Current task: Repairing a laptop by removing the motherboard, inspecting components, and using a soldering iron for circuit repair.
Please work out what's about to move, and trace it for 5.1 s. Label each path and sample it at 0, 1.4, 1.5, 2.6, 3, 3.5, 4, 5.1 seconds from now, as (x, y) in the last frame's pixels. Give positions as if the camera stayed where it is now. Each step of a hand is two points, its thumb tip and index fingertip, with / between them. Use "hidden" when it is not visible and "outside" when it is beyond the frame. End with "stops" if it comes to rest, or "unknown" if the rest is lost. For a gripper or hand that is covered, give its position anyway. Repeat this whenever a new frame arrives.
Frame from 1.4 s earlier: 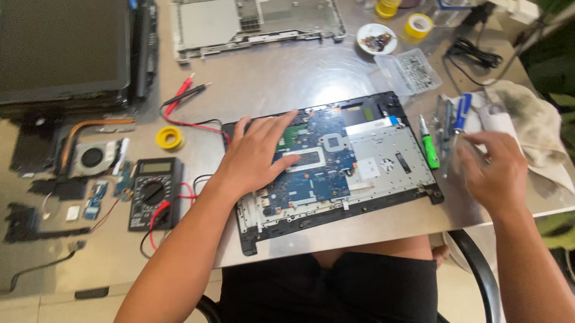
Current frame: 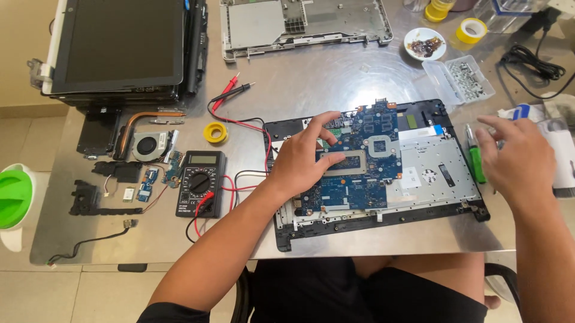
blue laptop motherboard: (349, 161) (360, 85) (355, 88) (363, 87) (368, 87) (379, 96) (380, 110) (347, 82)
left hand: (343, 159)/(338, 116) (302, 118)/(307, 109) (300, 123)/(304, 109) (333, 154)/(326, 114) (334, 155)/(329, 114) (332, 154)/(329, 122) (330, 144)/(333, 118) (356, 140)/(338, 176)
right hand: (481, 130)/(480, 119) (404, 112)/(402, 86) (404, 115)/(407, 93) (341, 153)/(353, 109) (334, 164)/(333, 131) (341, 155)/(342, 116) (435, 154)/(450, 129) (404, 121)/(440, 94)

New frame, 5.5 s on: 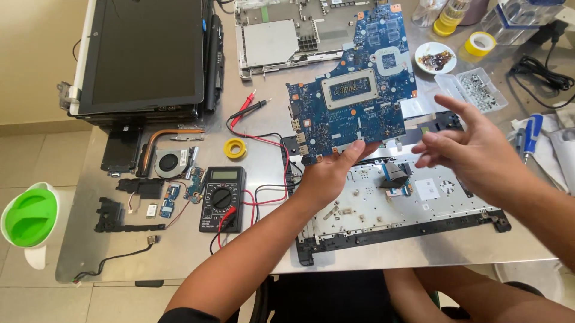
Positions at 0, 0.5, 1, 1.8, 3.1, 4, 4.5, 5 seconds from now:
blue laptop motherboard: (353, 92) (342, 115) (345, 117) (332, 125) (350, 122) (342, 120) (339, 118) (340, 125)
green-handled screwdriver: (495, 170) (495, 170) (495, 170) (498, 159) (419, 155) (409, 184) (442, 146) (442, 154)
left hand: (358, 141)/(375, 142) (349, 161)/(347, 188) (350, 161)/(368, 165) (343, 166)/(362, 174) (358, 164)/(367, 174) (353, 165)/(371, 172) (341, 168)/(325, 195) (353, 168)/(359, 167)
right hand: (429, 136)/(437, 101) (413, 168)/(397, 146) (443, 165)/(411, 132) (494, 172)/(497, 153) (427, 173)/(410, 151) (407, 204)/(376, 161) (421, 158)/(417, 122) (416, 163)/(412, 147)

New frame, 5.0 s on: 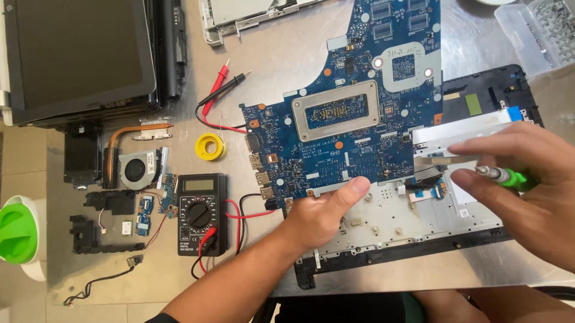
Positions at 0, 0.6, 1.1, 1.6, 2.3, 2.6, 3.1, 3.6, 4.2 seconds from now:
blue laptop motherboard: (343, 115) (351, 123) (339, 116) (330, 120) (330, 121) (334, 123) (326, 125) stops
green-handled screwdriver: (508, 178) (537, 179) (493, 178) (513, 146) (440, 176) (440, 185) (426, 187) (434, 197) (422, 225)
left hand: (362, 182)/(372, 173) (369, 195)/(383, 184) (372, 185)/(382, 164) (379, 198)/(386, 175) (378, 205)/(395, 196) (377, 212)/(395, 202) (374, 190)/(384, 182) (374, 189)/(382, 178) (374, 192)/(389, 176)
right hand: (456, 173)/(452, 147) (475, 174)/(463, 172) (443, 180)/(432, 168) (453, 145)/(468, 108) (456, 194)/(438, 161) (461, 211)/(432, 170) (442, 212)/(424, 176) (421, 213)/(410, 177) (406, 223)/(414, 213)

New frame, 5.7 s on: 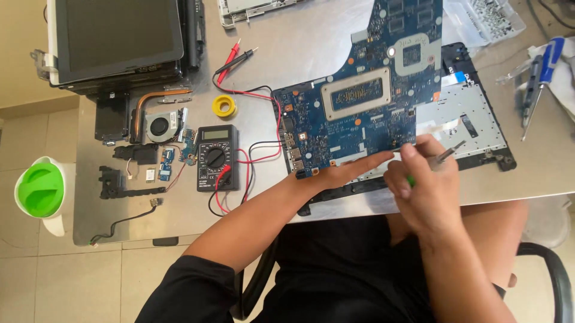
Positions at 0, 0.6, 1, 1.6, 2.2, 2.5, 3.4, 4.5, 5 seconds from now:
blue laptop motherboard: (363, 99) (405, 118) (438, 204) (524, 304) (439, 214) (408, 211) (378, 223) (424, 210) (372, 73)
green-handled screwdriver: (429, 167) (530, 172) outside hidden outside outside (562, 311) outside outside
left hand: (354, 149)/(384, 148) (390, 184)/(395, 150) (465, 306)/(473, 260) outside (446, 313)/(454, 257) (402, 299)/(396, 233) (396, 306)/(360, 245) (417, 280)/(392, 233) (339, 138)/(335, 114)
right hand: (407, 144)/(414, 151) (462, 147)/(455, 153) (571, 217)/(541, 196) outside (538, 254)/(524, 259) (505, 262)/(495, 258) (482, 252)/(471, 244) (493, 233)/(493, 236) outside

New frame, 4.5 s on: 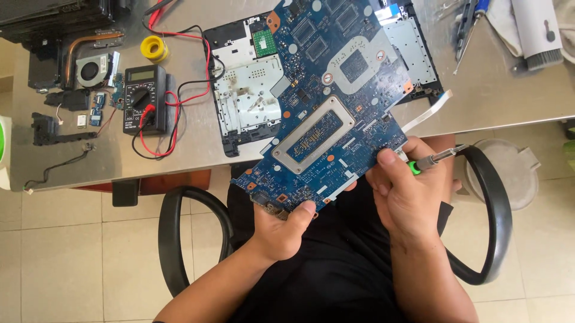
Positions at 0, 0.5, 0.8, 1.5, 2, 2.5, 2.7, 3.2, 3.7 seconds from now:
blue laptop motherboard: (322, 133) outside outside outside outside outside outside outside outside
green-handled screwdriver: (422, 164) (491, 20) (452, 15) (403, 16) (403, 16) hidden hidden hidden hidden
soldering iron: hidden hidden hidden outside outside outside outside (389, 16) (396, 21)
left hand: (314, 203)/(293, 158) (245, 65)/(242, 41) (215, 17)/outside (173, 0)/outside (151, 10)/outside (212, 0)/(230, 4) (229, 17)/(231, 14) (239, 21)/(272, 47) (237, 21)/(268, 39)
right hand: (384, 151)/(389, 157) (495, 59)/(506, 27) (477, 58)/(490, 33) outside outside outside outside/(410, 4) (407, 10)/(407, 36) (412, 25)/(416, 43)

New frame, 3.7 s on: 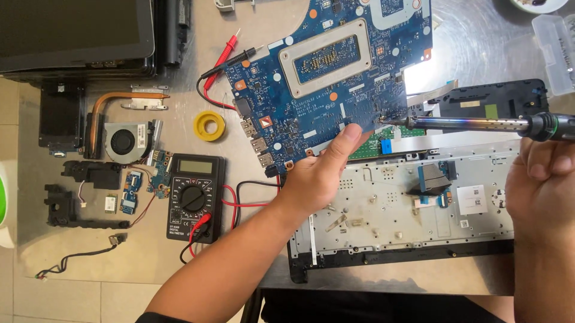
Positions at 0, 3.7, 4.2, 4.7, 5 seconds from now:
blue laptop motherboard: (332, 64) (349, 69) stops
soldering iron: (537, 127) (542, 143) stops
left hand: (352, 130)/(373, 136) (361, 137)/(326, 174) (360, 138)/(334, 178) (359, 139)/(358, 174) (361, 138)/(341, 177)
right hand: (561, 140)/(567, 170) outside (567, 154)/outside (574, 152)/outside (569, 155)/outside

